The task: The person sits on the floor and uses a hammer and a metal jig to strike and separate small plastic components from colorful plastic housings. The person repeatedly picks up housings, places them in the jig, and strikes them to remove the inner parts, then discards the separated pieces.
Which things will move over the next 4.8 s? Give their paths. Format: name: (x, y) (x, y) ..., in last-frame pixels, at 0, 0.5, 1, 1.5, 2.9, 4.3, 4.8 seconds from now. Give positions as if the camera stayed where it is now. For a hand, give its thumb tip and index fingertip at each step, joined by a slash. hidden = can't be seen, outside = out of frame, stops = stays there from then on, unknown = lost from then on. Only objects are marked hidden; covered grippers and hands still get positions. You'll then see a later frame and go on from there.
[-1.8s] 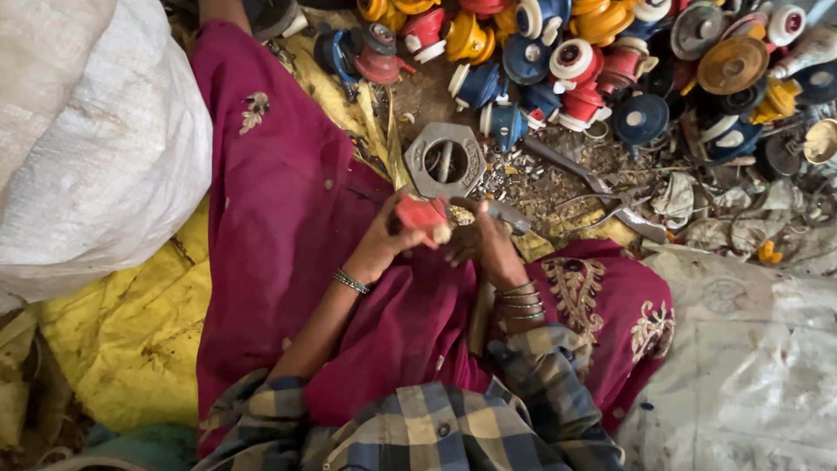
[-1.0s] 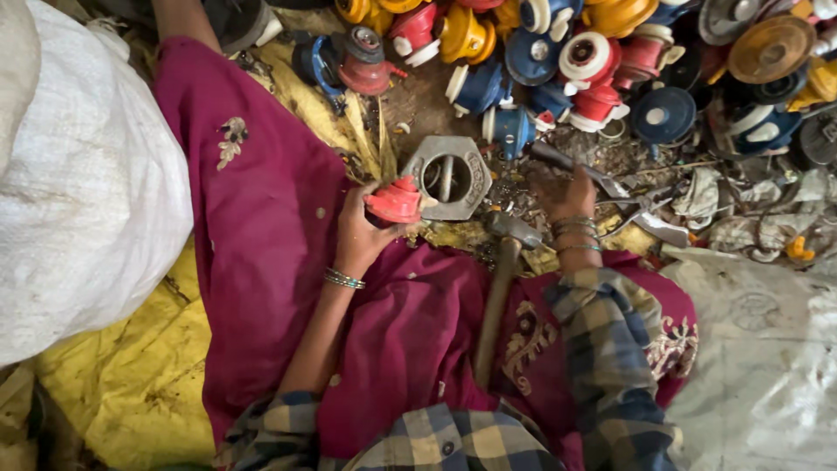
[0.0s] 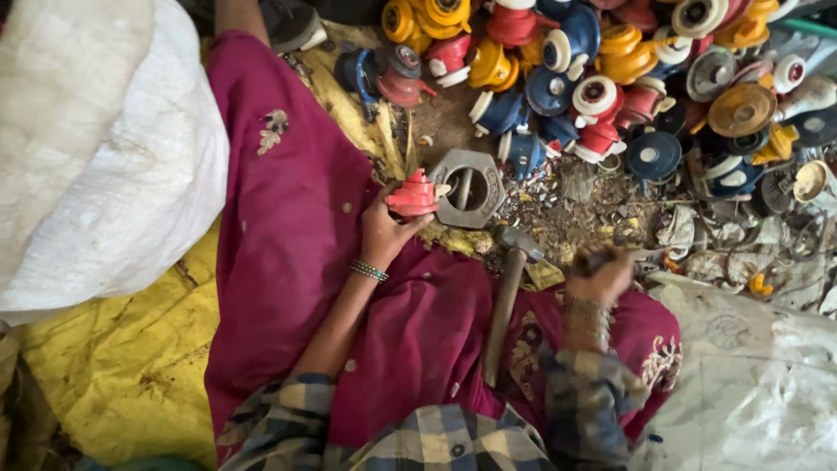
red plastic housing: (413, 195) (417, 201) (421, 206) (422, 208) (427, 213) (430, 210) (418, 194)
long knife with dark handle: (592, 260) (523, 203) (446, 221) (457, 208) (464, 222) (547, 210) (587, 198)
left hand: (433, 213)/(405, 185) (437, 221)/(413, 199) (436, 224)/(410, 190) (436, 227)/(408, 189) (441, 235)/(409, 205) (444, 226)/(424, 206) (438, 214)/(424, 195)
right hand: (615, 241)/(610, 240) (506, 286)/(506, 275) (461, 293)/(478, 275) (468, 294)/(483, 280) (472, 319)/(494, 297) (540, 309)/(554, 297) (616, 243)/(615, 226)

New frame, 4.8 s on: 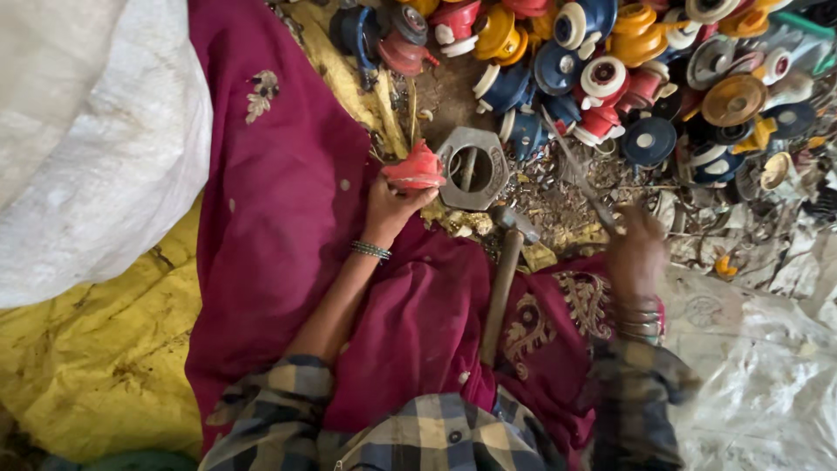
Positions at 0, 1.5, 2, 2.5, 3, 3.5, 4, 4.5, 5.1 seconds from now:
red plastic housing: (416, 169) (464, 216) (434, 174) (439, 148) (462, 169) (463, 164) (462, 161) (461, 167) (460, 169)
wooden-handled hammer: (505, 272) (505, 272) (506, 269) (522, 275) (529, 259) (526, 221) (520, 223) (544, 217) (603, 223)
left hand: (436, 191)/(422, 171) (474, 223)/(468, 181) (426, 145)/(415, 156) (416, 130)/(425, 143) (458, 141)/(445, 145) (457, 141)/(446, 143) (455, 139)/(442, 143) stops
right hand: (606, 228)/(606, 212) (477, 233)/(477, 205) (508, 271)/(517, 255) (525, 253)/(511, 257) (509, 272)/(525, 257) (502, 242)/(537, 224) (499, 246)/(538, 226) (519, 241)/(557, 220) (544, 233)/(578, 222)

